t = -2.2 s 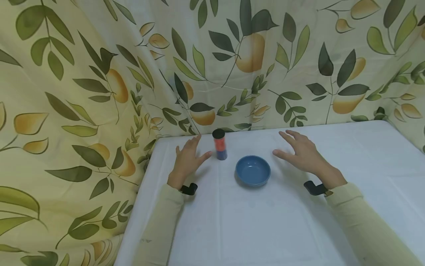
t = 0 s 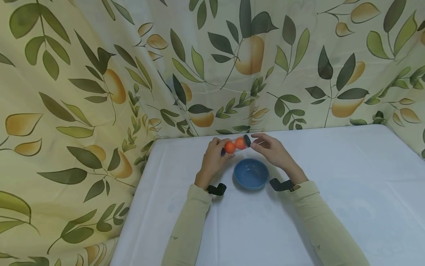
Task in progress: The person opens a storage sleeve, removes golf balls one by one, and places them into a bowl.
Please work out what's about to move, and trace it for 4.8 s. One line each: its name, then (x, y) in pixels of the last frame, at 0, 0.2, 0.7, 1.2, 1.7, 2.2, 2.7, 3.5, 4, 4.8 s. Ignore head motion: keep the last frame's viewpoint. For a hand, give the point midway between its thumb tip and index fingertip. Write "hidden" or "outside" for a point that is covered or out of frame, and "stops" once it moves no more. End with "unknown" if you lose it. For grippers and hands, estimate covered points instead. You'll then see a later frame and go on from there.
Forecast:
black round cap: (247, 140) (250, 141) (253, 142) (252, 144) (252, 146) (251, 147) (251, 148) (257, 142) (262, 146) (267, 150)
right hand: (258, 140) (258, 140) (259, 141) (258, 144) (258, 145) (257, 146) (258, 147) (263, 142) (270, 146) (276, 150)

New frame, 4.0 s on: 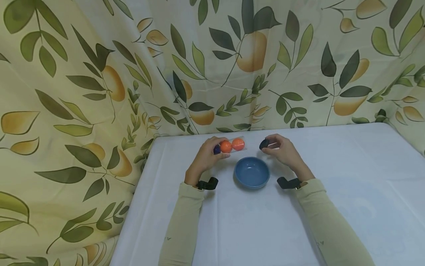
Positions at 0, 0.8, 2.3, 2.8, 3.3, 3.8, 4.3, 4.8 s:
orange golf ball: (238, 144) (239, 146) (242, 148) (243, 148) (245, 149) (250, 149) (250, 148) (254, 147)
orange golf ball: (226, 146) (227, 147) (229, 149) (230, 149) (232, 149) (237, 149) (238, 148) (240, 147)
blue golf ball: (217, 149) (218, 150) (220, 151) (221, 150) (223, 149) (225, 148) stops
right hand: (271, 144) (278, 149) (267, 145) (258, 149) (257, 149) (258, 149) stops

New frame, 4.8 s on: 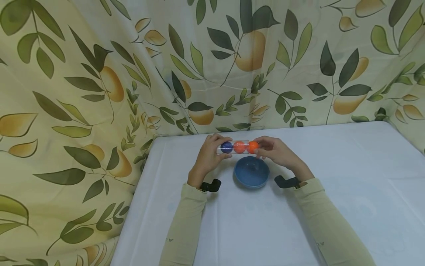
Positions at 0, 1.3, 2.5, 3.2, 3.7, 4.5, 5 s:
orange golf ball: (253, 147) (260, 149) (255, 165) (249, 178) stops
orange golf ball: (240, 147) (225, 146) (223, 146) (225, 146) (229, 149) (237, 151) (255, 152)
blue golf ball: (226, 147) (216, 148) (214, 148) (215, 149) (220, 150) (226, 151) (242, 151)
right hand: (260, 147) (266, 150) (262, 165) (262, 166) (264, 158) (261, 153) (262, 153)

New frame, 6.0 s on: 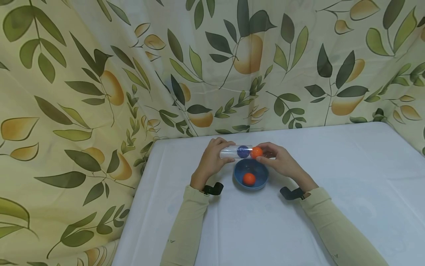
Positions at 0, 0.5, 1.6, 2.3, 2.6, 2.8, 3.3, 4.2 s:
orange golf ball: (256, 153) (258, 153) (257, 165) (256, 170) (255, 172) (255, 174) stops
right hand: (263, 153) (265, 154) (264, 166) (263, 171) (263, 172) (263, 173) (265, 167) (263, 154)

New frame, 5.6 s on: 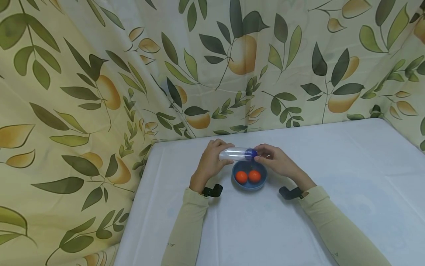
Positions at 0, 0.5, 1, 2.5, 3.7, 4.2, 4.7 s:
clear plastic sleeve: (236, 154) (235, 153) (231, 151) (224, 145) (224, 145) (223, 147) (222, 149)
blue golf ball: (252, 154) (254, 154) (256, 153) (249, 164) (244, 168) stops
left hand: (241, 154) (240, 153) (237, 152) (231, 148) stops
right hand: (261, 155) (261, 154) (262, 153) (254, 165) (254, 166) (261, 157) (267, 152)

